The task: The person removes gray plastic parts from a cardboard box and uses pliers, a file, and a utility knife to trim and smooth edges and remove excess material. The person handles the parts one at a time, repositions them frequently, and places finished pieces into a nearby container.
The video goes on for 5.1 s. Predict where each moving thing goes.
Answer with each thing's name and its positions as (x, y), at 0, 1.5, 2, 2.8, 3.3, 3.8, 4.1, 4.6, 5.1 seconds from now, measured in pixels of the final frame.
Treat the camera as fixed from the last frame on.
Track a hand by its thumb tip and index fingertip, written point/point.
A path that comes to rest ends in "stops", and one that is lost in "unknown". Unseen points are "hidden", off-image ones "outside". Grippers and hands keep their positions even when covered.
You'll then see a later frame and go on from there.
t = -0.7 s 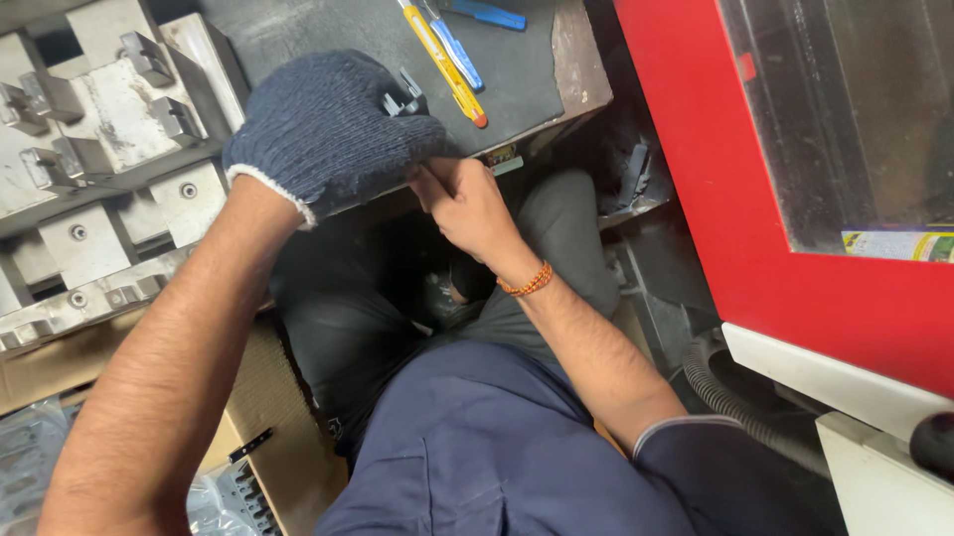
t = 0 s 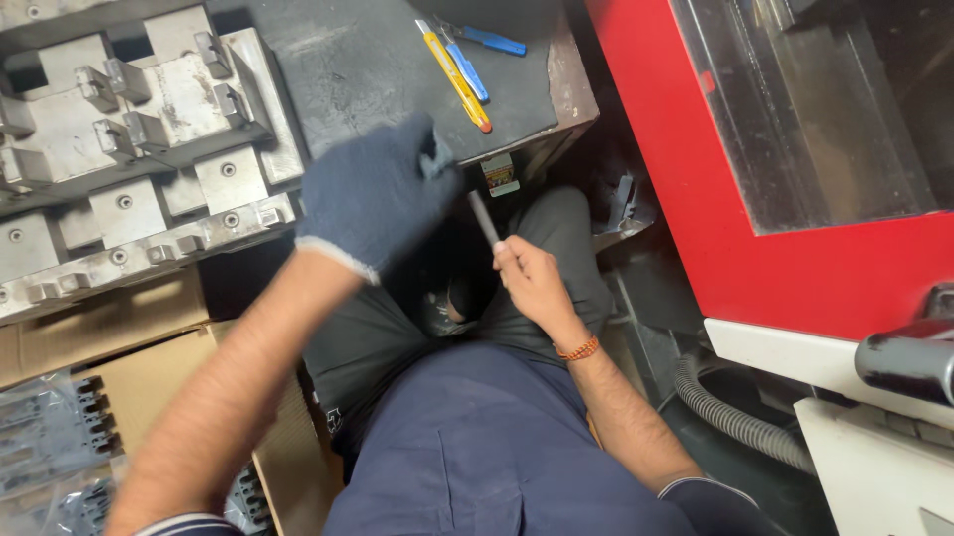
gray molded plastic part: (437, 156) (390, 299) (383, 286) (373, 284) (376, 284) (379, 280) (414, 323) (361, 319) (326, 327)
yellow utility knife: (455, 77) (450, 122) (471, 314) (478, 289) (468, 313) (476, 301) (500, 298) (457, 363) (456, 322)
metal file with wooden handle: (487, 225) (414, 156) stops
left hand: (449, 171)/(420, 149) (356, 304)/(370, 280) (369, 302)/(362, 272) (364, 305)/(357, 277) (366, 321)/(353, 290) (372, 324)/(353, 292) (376, 318)/(379, 299) (328, 349)/(378, 296) (318, 358)/(351, 291)
right hand: (497, 243)/(501, 267) (453, 142)/(464, 134) (452, 306)/(451, 299) (456, 292)/(459, 283) (449, 303)/(443, 299) (458, 295)/(453, 293) (474, 313)/(464, 296) (428, 358)/(426, 325) (441, 313)/(433, 303)

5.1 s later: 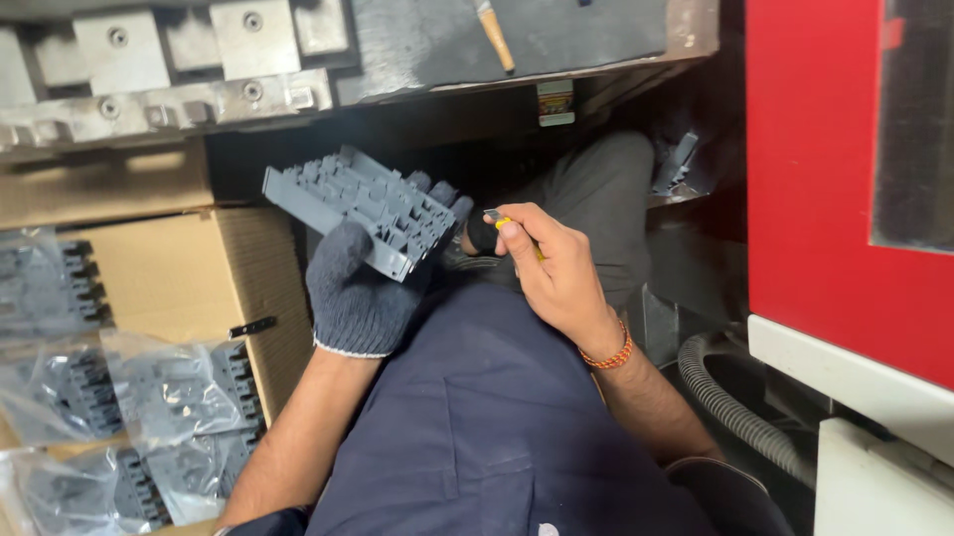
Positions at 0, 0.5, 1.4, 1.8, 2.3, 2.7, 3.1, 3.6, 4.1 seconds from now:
gray molded plastic part: (362, 205) (361, 204) (359, 199) (357, 199) (354, 199) (368, 202) (412, 240) (412, 269) (421, 270)
yellow utility knife: (514, 234) (490, 240) (489, 233) (482, 235) (472, 231) (546, 202) (498, 226) (436, 242) (445, 252)
left hand: (352, 236)/(393, 173) (341, 231)/(393, 168) (335, 227)/(393, 161) (339, 225)/(393, 163) (334, 226)/(389, 158) (341, 222)/(394, 164) (350, 199)/(439, 188) (385, 212)/(442, 228) (396, 215)/(429, 224)
right hand: (495, 220)/(487, 207) (467, 233)/(472, 225) (472, 225)/(478, 217) (465, 232)/(471, 225) (468, 233)/(474, 228) (527, 188)/(533, 180) (509, 228)/(493, 207) (451, 249)/(443, 237) (467, 257)/(451, 246)

